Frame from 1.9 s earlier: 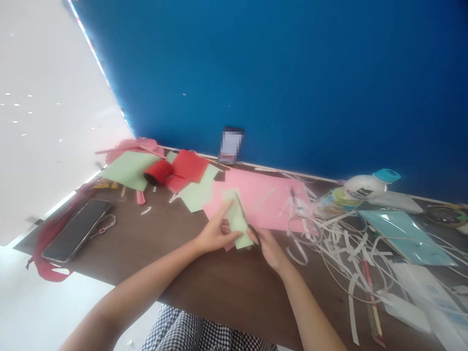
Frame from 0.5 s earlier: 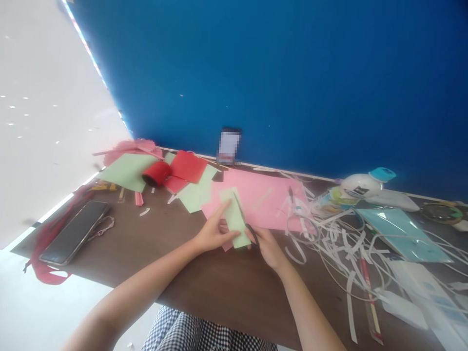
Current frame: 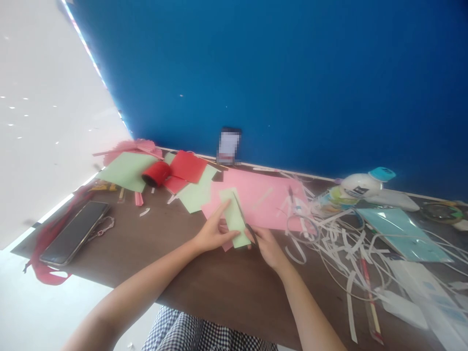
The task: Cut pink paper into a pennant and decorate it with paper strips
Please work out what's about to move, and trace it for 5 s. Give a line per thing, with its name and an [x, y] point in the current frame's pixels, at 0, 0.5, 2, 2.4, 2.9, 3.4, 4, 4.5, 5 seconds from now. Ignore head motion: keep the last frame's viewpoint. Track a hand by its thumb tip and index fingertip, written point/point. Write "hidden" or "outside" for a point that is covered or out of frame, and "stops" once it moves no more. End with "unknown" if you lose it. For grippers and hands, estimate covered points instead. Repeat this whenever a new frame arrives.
black-handled scissors: [245, 223] [245, 224] [248, 222] [247, 221] [247, 221] [247, 221] [247, 220] [247, 220] [254, 215]
left hand: [238, 231]/[229, 199] [239, 232]/[228, 199] [241, 240]/[235, 204] [242, 240]/[234, 205] [243, 239]/[233, 203] [242, 239]/[233, 204] [242, 239]/[233, 204] [242, 239]/[233, 204] [237, 229]/[227, 199]
right hand: [244, 228]/[243, 240] [245, 228]/[245, 240] [247, 225]/[234, 225] [247, 225]/[233, 224] [246, 225]/[233, 222] [246, 225]/[233, 223] [247, 225]/[238, 231] [247, 225]/[239, 232] [252, 222]/[252, 234]

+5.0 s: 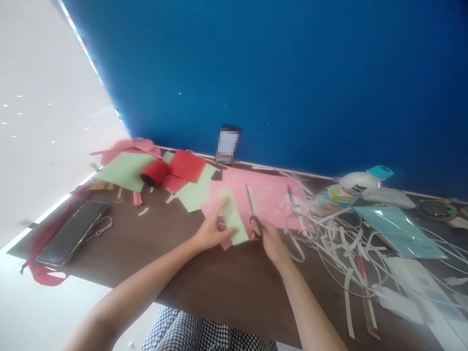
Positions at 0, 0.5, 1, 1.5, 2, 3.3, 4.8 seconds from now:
light green paper rectangle: [233, 216] [194, 192] [198, 191] [190, 195] [183, 187] stops
black-handled scissors: [253, 214] [240, 221] [286, 207] [263, 210] [276, 208] [287, 211] [287, 211]
thin roll of white tape: hidden hidden hidden hidden hidden [359, 212] [265, 238]
left hand: [237, 228]/[226, 198] [201, 200]/[205, 189] [192, 192]/[198, 184] [184, 191]/[187, 182] [196, 196]/[196, 188] outside [251, 230]/[252, 225]
right hand: [252, 221]/[251, 233] [243, 232]/[250, 243] [276, 212]/[281, 214] [261, 217]/[259, 213] [265, 216]/[265, 209] [375, 225]/[365, 223] [285, 253]/[283, 240]

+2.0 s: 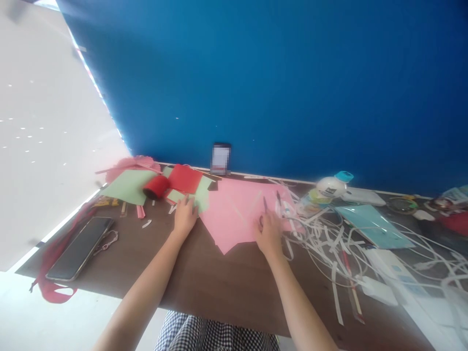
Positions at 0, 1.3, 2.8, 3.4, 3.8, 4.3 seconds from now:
thin roll of white tape: hidden [329, 209] [257, 238] [251, 236] [249, 238] [246, 235]
left hand: [195, 206]/[195, 198] outside [244, 232]/[246, 228] [239, 236]/[239, 231] [239, 236]/[240, 231] [234, 232]/[235, 229]
right hand: [257, 220]/[257, 213] [340, 219]/[335, 219] [274, 249]/[272, 238] [259, 254]/[267, 233] [266, 253]/[260, 242] [263, 251]/[257, 242]

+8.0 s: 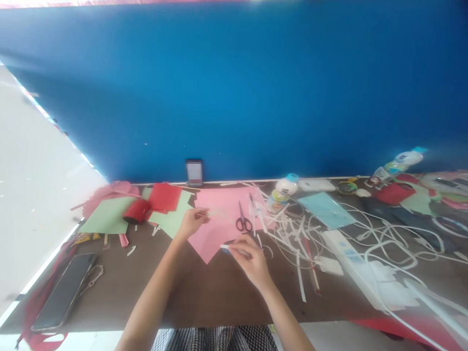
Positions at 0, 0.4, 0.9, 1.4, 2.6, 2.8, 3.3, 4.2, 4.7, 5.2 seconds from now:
thin roll of white tape: [235, 250] [215, 236] [211, 229] stops
narrow light green paper strip: [216, 212] [202, 226] [201, 229] [200, 231] [200, 232] [200, 232] [200, 232] [192, 226] [195, 225] [196, 228]
left hand: [208, 216]/[209, 212] [200, 227]/[199, 221] [204, 232]/[203, 225] [204, 234]/[203, 226] [205, 234]/[201, 228] [205, 234]/[201, 229] [203, 235]/[198, 230] [191, 225]/[189, 223] [192, 225]/[189, 222] [201, 232]/[198, 222]
right hand: [232, 250]/[229, 249] [210, 235]/[207, 238] [207, 230]/[204, 231] [208, 231]/[204, 233] [209, 232]/[206, 237] [208, 232]/[205, 237] [210, 232]/[204, 227] [210, 233]/[200, 229] [208, 229]/[203, 225] [204, 228]/[202, 230]

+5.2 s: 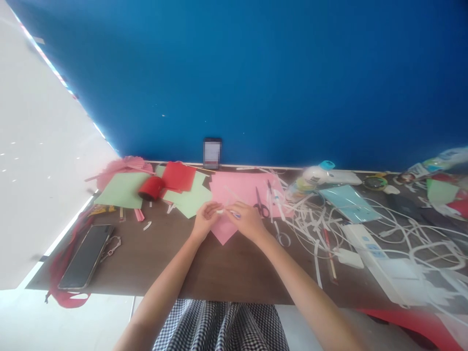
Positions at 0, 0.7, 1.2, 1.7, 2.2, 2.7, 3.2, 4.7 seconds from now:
thin roll of white tape: [235, 214] [236, 211] [239, 212] [247, 211] [260, 222] [275, 234] [274, 233] [236, 231]
narrow light green paper strip: [219, 211] [219, 210] [228, 211] [228, 211] [229, 210] [231, 210] [231, 210] [226, 216]
left hand: [221, 214]/[217, 204] [224, 215]/[224, 208] [223, 215]/[226, 213] [223, 216]/[227, 215] [222, 215]/[226, 214] [222, 216]/[227, 213] [221, 216]/[226, 213] [216, 209]/[218, 209]
right hand: [227, 211]/[223, 213] [227, 209]/[223, 209] [233, 212]/[228, 211] [237, 210]/[233, 213] [240, 207]/[236, 209] [243, 207]/[239, 209] [246, 204]/[242, 207] [236, 222]/[234, 221]

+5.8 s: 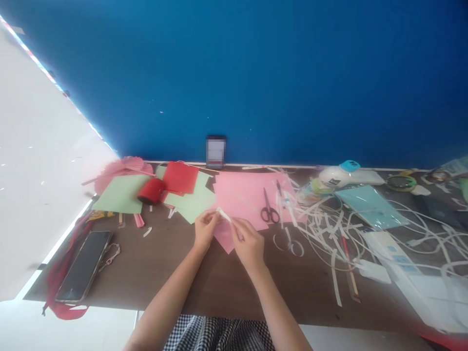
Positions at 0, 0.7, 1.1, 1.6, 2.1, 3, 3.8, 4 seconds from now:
left hand: [219, 213]/[220, 212] [219, 212]/[221, 211] [218, 212]/[221, 211] [217, 213]/[221, 212] [218, 212]/[221, 214] [211, 208]/[213, 209] [209, 207]/[214, 208] [220, 212]/[224, 212]

